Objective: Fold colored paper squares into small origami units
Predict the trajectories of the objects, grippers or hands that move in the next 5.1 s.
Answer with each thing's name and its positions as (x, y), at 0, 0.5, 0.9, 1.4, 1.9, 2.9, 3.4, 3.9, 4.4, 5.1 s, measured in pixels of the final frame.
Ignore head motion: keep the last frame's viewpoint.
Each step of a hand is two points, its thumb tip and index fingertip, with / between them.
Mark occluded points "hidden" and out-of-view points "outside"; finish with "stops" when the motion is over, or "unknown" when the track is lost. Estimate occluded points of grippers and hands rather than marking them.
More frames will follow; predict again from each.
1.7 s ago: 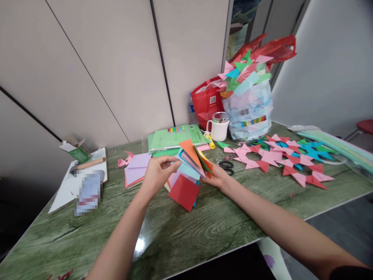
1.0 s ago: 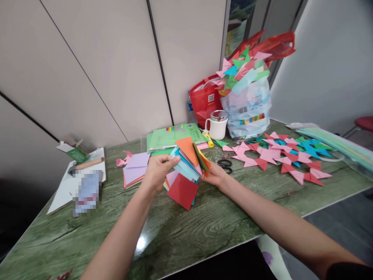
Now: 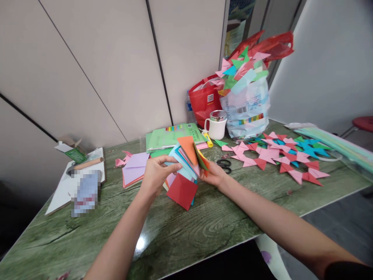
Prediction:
orange-topped stack of paper squares: (189, 156) (194, 152) (203, 142) (194, 158) (191, 151) (175, 164) (166, 171) (167, 173) (170, 174) (172, 175)
light blue paper square: (182, 166) (171, 186) (174, 185) (173, 200) stops
yellow-topped stack of paper squares: hidden (185, 159) (185, 159) (185, 159) (189, 139) hidden hidden hidden hidden hidden
left hand: (181, 165)/(177, 163) (165, 183)/(164, 179) (180, 195)/(178, 180) (192, 177)/(190, 172) (190, 175)/(187, 166) unknown
right hand: (195, 157)/(190, 156) (198, 157)/(195, 153) (205, 148)/(205, 146) (197, 154)/(201, 154) (193, 147)/(195, 138) (181, 162)/(181, 155) (169, 167)/(172, 146) (153, 183)/(158, 158) (155, 184)/(166, 160) (165, 171)/(170, 162)

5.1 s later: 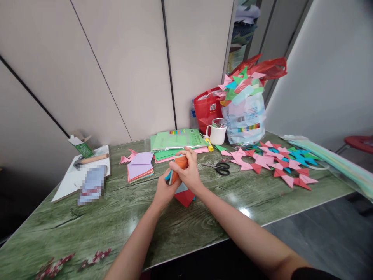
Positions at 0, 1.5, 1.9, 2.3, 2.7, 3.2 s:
orange-topped stack of paper squares: (177, 169) (182, 173) (183, 172) (171, 170) (159, 169) (164, 178)
left hand: (183, 178)/(182, 170) (179, 174)/(185, 167) (181, 177)/(187, 164) (171, 170)/(173, 169) (156, 165)/(159, 167) (158, 174)/(162, 180)

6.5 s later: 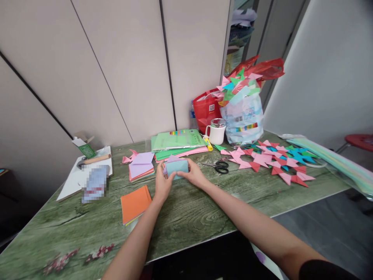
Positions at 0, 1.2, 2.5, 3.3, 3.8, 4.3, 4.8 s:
right hand: (179, 172)/(182, 161) (169, 180)/(175, 156) (183, 164)/(183, 159) stops

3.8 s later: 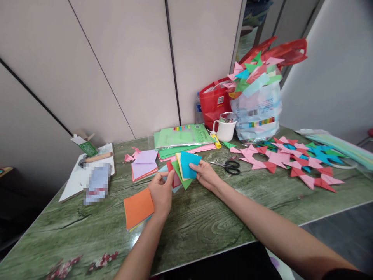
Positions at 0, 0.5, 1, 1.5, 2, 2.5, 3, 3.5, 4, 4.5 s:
left hand: (173, 171)/(172, 174) (176, 172)/(177, 170) (174, 172)/(175, 175) (174, 172)/(175, 170) (174, 171)/(170, 171) (175, 172)/(175, 176) (172, 171)/(174, 176) (175, 171)/(174, 173) (170, 171)/(164, 165) (172, 171)/(167, 166)

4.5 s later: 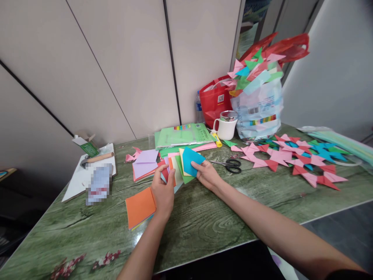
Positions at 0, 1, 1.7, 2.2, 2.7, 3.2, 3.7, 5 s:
small multicolored stack of paper squares: (186, 166) (185, 166) (187, 169) (193, 159) (191, 194) (196, 185) (200, 173) (189, 210)
cream paper square: (177, 169) hidden (173, 170) (147, 163) (142, 179) (139, 193) (137, 210) (137, 210)
yellow paper square: hidden hidden hidden (181, 159) (193, 207) (203, 205) (206, 203) hidden
left hand: (173, 170)/(168, 166) (174, 170)/(174, 171) (163, 167)/(167, 171) (142, 166)/(144, 164) unknown
right hand: (192, 162)/(191, 158) (192, 163)/(191, 158) (189, 168)/(187, 164) (195, 159)/(196, 154) (190, 177)/(189, 166) (201, 175)/(195, 168) (207, 164)/(206, 153) (195, 198)/(196, 184)

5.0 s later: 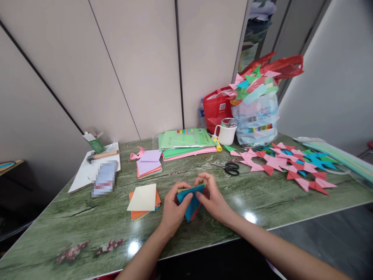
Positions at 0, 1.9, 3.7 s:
small multicolored stack of paper squares: (191, 198) hidden (202, 139)
left hand: (192, 193)/(190, 187) (153, 192)/(146, 174) (152, 160)/(146, 153)

